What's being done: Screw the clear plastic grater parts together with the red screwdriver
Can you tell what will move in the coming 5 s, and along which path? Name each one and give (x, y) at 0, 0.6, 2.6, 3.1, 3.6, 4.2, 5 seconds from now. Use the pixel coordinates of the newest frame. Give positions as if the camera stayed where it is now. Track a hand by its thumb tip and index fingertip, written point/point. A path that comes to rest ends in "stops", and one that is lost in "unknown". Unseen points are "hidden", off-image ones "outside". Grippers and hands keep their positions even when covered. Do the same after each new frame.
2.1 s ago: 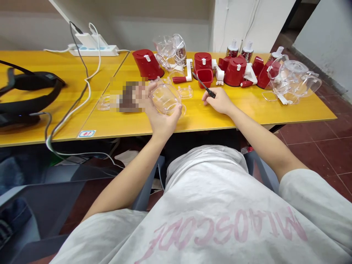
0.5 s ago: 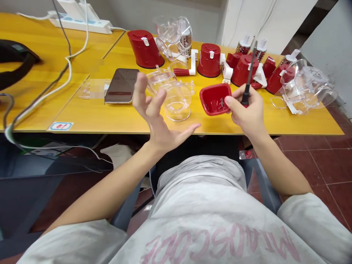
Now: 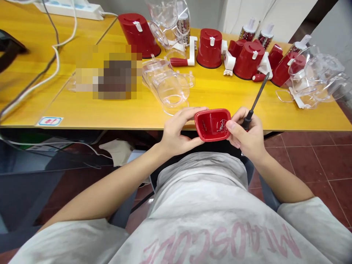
red and black screwdriver: (254, 106) (278, 99) hidden (263, 121) (264, 125) (265, 131) (265, 130)
red plastic cup holding screws: (213, 125) (219, 131) (218, 121) (218, 140) (219, 144) (221, 155) (221, 154)
left hand: (212, 142)/(204, 110) (225, 158)/(212, 127) (219, 166)/(206, 104) (217, 180)/(207, 120) (217, 177)/(211, 122) (217, 181)/(216, 133) (219, 178)/(217, 131)
right hand: (218, 124)/(232, 127) (252, 100)/(249, 113) unknown

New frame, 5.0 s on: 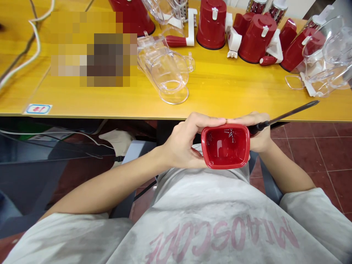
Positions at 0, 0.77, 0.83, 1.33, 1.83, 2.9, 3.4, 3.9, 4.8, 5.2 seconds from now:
left hand: (221, 170)/(220, 121) (222, 168)/(219, 122) (221, 167)/(219, 121) (221, 168)/(220, 120) (220, 167)/(218, 122) (221, 171)/(217, 122) (219, 177)/(218, 121) (221, 170)/(218, 122) (222, 170)/(219, 121) (221, 166)/(219, 122)

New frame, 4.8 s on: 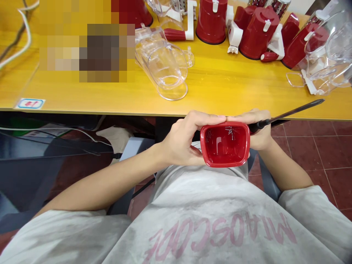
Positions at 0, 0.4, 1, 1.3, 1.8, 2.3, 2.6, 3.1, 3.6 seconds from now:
red and black screwdriver: (276, 118) (276, 118) (276, 118) (276, 118) (277, 114) (275, 115) (271, 114) (262, 110) (248, 102)
red plastic cup holding screws: (225, 144) (225, 145) (225, 145) (225, 145) (226, 141) (226, 141) (224, 138) (220, 129) (209, 105)
left hand: (221, 167)/(219, 118) (220, 164)/(218, 118) (220, 165)/(219, 119) (221, 169)/(219, 119) (217, 170)/(221, 118) (219, 162)/(226, 119) (219, 158)/(227, 118) (221, 152)/(217, 104) (218, 131)/(206, 85)
right hand: (227, 151)/(223, 119) (228, 151)/(219, 124) (228, 147)/(219, 126) (228, 150)/(219, 128) (230, 146)/(221, 119) (228, 144)/(219, 118) (226, 144)/(223, 116) (222, 138)/(217, 111) (220, 123)/(216, 91)

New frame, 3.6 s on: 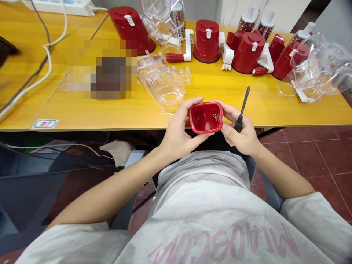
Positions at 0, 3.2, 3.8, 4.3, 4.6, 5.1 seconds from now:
red and black screwdriver: (241, 114) hidden (231, 109) stops
red plastic cup holding screws: (206, 117) hidden (214, 116) stops
clear plastic grater housing: (161, 83) (119, 71) (150, 89) stops
left hand: (216, 141)/(203, 100) (149, 121)/(76, 29) (168, 121)/(131, 64) (163, 133)/(113, 56) (164, 132)/(116, 57) (163, 131)/(118, 58)

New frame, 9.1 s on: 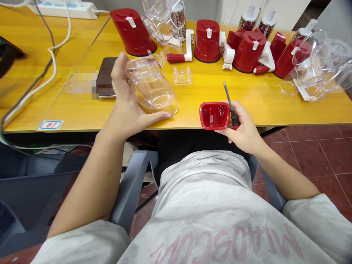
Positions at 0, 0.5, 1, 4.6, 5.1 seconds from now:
red plastic cup holding screws: (215, 116) (214, 115) (213, 111) (212, 58) (212, 58)
clear plastic grater housing: (152, 87) (152, 87) (155, 89) (141, 69) (141, 69)
left hand: (166, 130)/(120, 59) (165, 130)/(120, 59) (167, 132)/(128, 61) unknown

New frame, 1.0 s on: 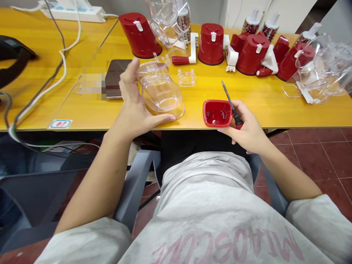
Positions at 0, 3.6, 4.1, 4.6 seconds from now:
red plastic cup holding screws: (217, 113) (216, 60) stops
clear plastic grater housing: (160, 90) (147, 71) stops

